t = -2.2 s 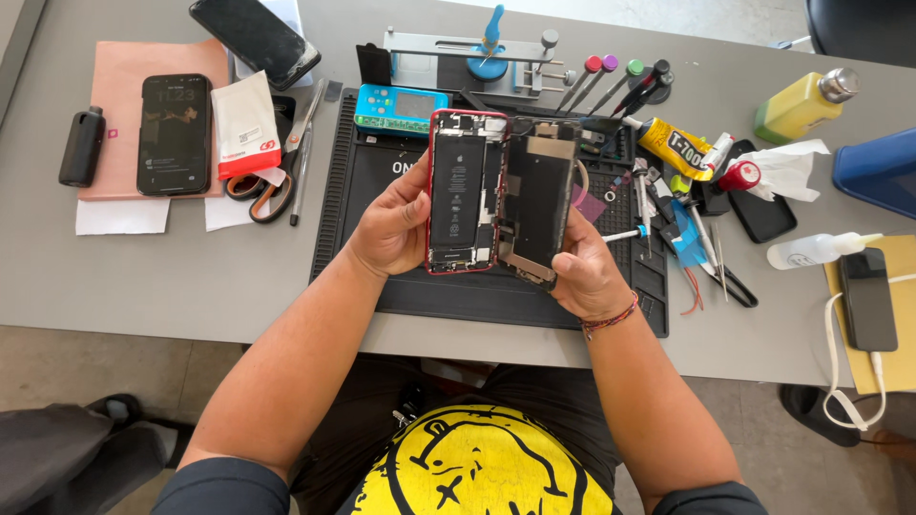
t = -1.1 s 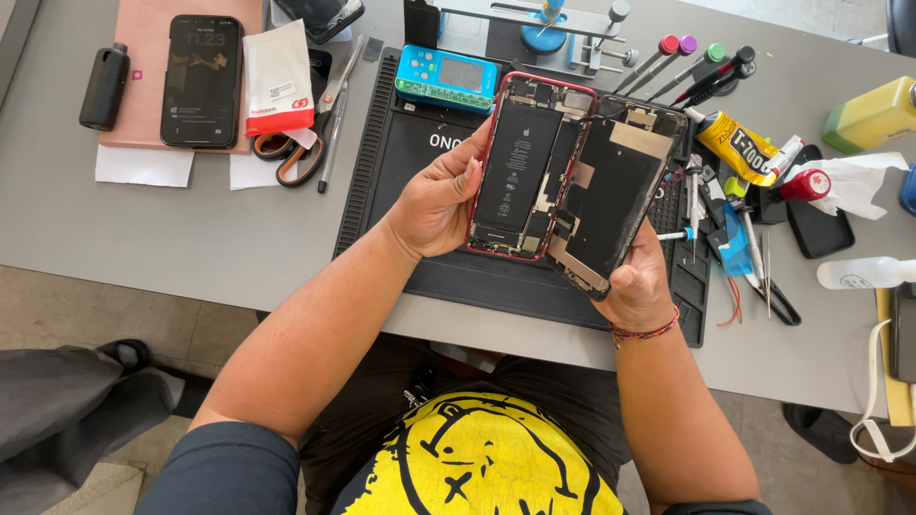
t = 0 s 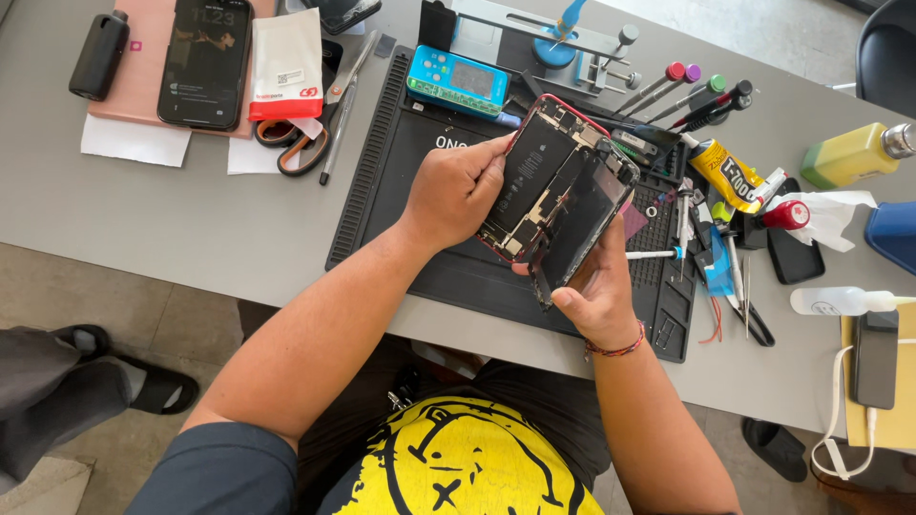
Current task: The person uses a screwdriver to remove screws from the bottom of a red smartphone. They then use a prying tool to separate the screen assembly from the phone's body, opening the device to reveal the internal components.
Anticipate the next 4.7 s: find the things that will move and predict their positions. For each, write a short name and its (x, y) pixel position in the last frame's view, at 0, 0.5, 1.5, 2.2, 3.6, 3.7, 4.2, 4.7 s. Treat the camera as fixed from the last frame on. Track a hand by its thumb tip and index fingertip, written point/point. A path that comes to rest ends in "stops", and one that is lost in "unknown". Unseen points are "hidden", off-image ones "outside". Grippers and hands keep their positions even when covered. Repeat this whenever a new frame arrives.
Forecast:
opened red smartphone: (551, 193) (544, 197) (544, 201) (551, 192) (570, 201) (570, 205) (557, 215) (566, 217)
left hand: (500, 157)/(517, 139) (500, 162)/(503, 160) (491, 167)/(506, 179) (491, 214)/(517, 184) (502, 216)/(532, 133) (500, 223)/(531, 133) (491, 250)/(534, 145) (487, 244)/(530, 156)
right hand: (552, 299)/(591, 194) (544, 297)/(581, 191) (549, 298)/(582, 187) (566, 287)/(596, 185) (624, 278)/(596, 198) (631, 277)/(596, 198) (630, 282)/(591, 209) (631, 300)/(597, 211)

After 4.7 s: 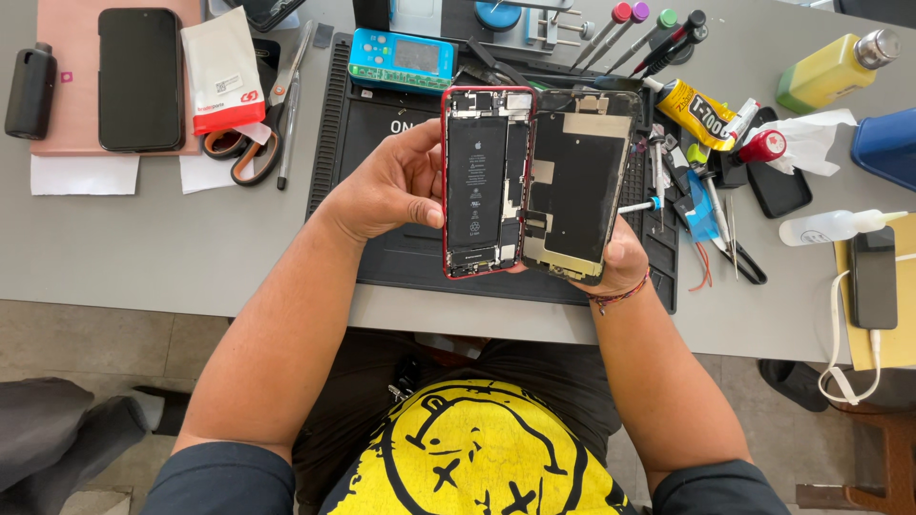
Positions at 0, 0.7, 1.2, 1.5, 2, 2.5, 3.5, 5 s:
opened red smartphone: (522, 182) (525, 185) (531, 175) (531, 176) (521, 180) (486, 186) (497, 230) (491, 222)
left hand: (445, 222)/(476, 123) (450, 224)/(484, 143) (452, 205)/(481, 123) (451, 218)/(478, 126) (463, 229)/(486, 123) (481, 244)/(474, 118) (458, 232)/(463, 166) (448, 170)/(456, 164)
right hand: (601, 257)/(555, 170) (599, 285)/(554, 179) (584, 286)/(552, 167) (611, 264)/(560, 171) (565, 258)/(541, 169) (496, 249)/(505, 143) (670, 237)/(669, 216) (599, 269)/(602, 279)

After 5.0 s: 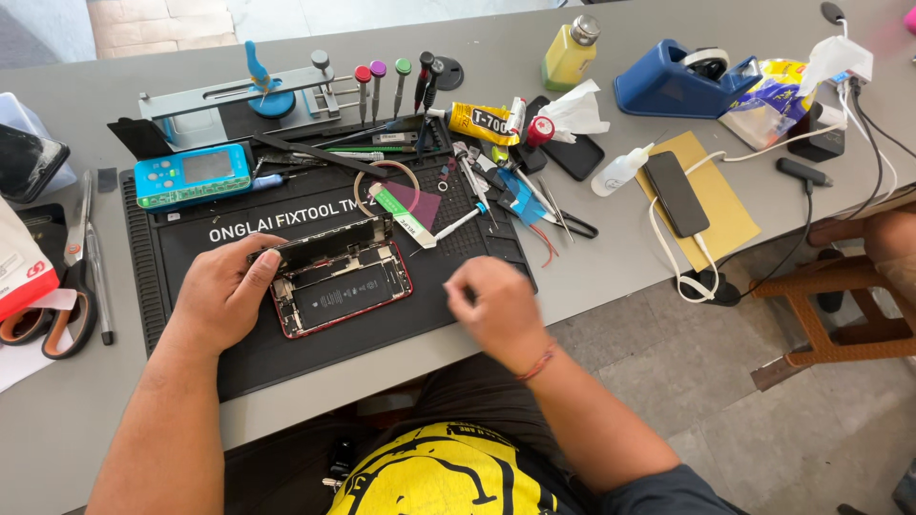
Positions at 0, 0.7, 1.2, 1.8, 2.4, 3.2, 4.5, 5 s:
opened red smartphone: (339, 282) (335, 278) (330, 283) (329, 279) (330, 279) (329, 279) (333, 284) (319, 285)
thin tape roll: (386, 190) (386, 190) (386, 190) (386, 190) (408, 155) (418, 145) stops
green-white box with purple film: (405, 213) (405, 213) (390, 202) (366, 135) (393, 125) stops
white screwdriver with blue cap: (457, 225) (457, 225) (457, 225) (457, 225) (457, 225) (428, 237) (458, 217) (458, 217)
right hand: (451, 283)/(457, 290) (509, 217)/(508, 218) (412, 218)/(413, 187) (392, 126)/(389, 97) (419, 175)/(431, 169) (450, 236)/(443, 229) (439, 105)/(444, 93) (430, 97)/(447, 99)

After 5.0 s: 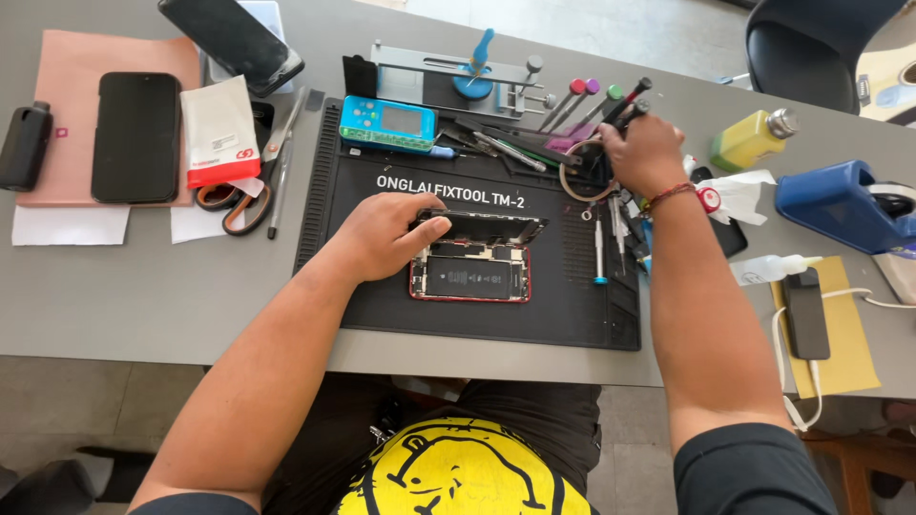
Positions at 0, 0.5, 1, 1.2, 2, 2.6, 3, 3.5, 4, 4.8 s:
dark gray precision screwdriver: (627, 122) (699, 142) (528, 241) (527, 240) (504, 240) (516, 244) (517, 244) (548, 234) (582, 228) (545, 239)
left hand: (443, 221)/(443, 220) (445, 215)/(443, 217) (448, 212)/(446, 218) (444, 205)/(446, 217) (440, 203)/(446, 221) stops
right hand: (606, 130)/(616, 137) (668, 136)/(667, 137) (518, 252)/(546, 211) (518, 251)/(545, 209) (506, 255)/(504, 223) (506, 252)/(510, 216) (506, 256)/(516, 214) (522, 247)/(570, 191) (545, 235)/(570, 219) (519, 249)/(570, 204)

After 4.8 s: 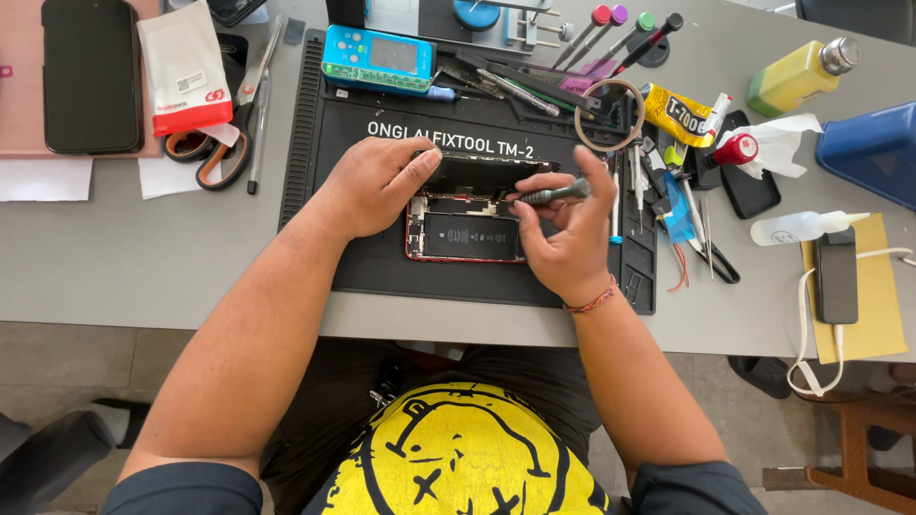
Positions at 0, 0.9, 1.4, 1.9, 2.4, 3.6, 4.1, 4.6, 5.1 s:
dark gray precision screwdriver: (551, 193) (507, 199) (496, 205) (489, 200) (480, 204) (587, 181) (584, 186) (541, 192) (520, 196)
left hand: (432, 146)/(432, 176) (429, 148)/(444, 166) (427, 148)/(436, 174) (428, 148)/(443, 167) (430, 148)/(447, 163) (428, 149)/(438, 166) (431, 146)/(427, 178) (428, 150)/(440, 170) (426, 145)/(442, 167)
right hand: (522, 205)/(581, 152) (492, 208)/(517, 171) (481, 215)/(501, 174) (471, 213)/(466, 172) (472, 210)/(468, 169) (559, 194)/(573, 168) (531, 202)/(577, 173) (513, 201)/(570, 150) (503, 204)/(536, 163)

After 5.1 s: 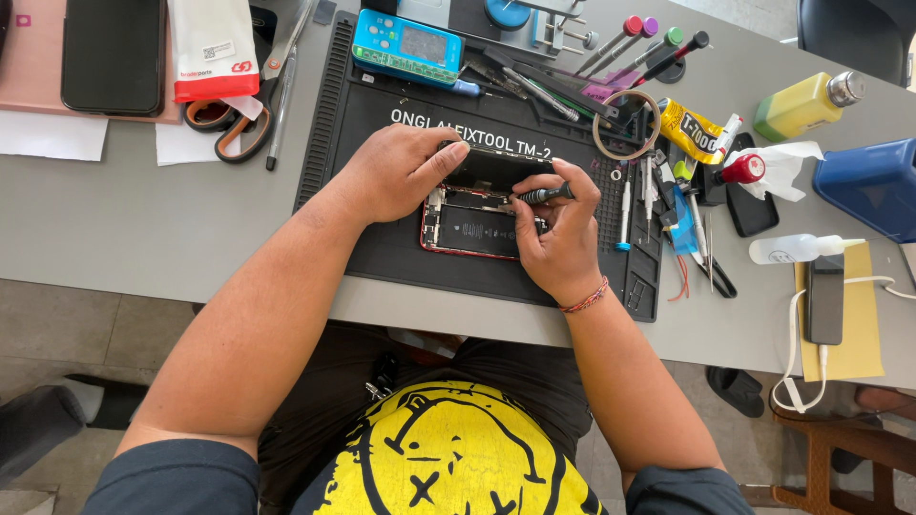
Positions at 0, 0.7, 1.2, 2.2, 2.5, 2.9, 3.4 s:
dark gray precision screwdriver: (541, 195) (518, 199) (528, 196) (528, 195) (599, 183) (607, 185) (607, 190)
right hand: (523, 201)/(561, 164) (508, 200)/(515, 167) (511, 207)/(530, 162) (508, 202)/(538, 156) (559, 195)/(618, 146) (558, 199)/(601, 175) (556, 193)/(599, 175)

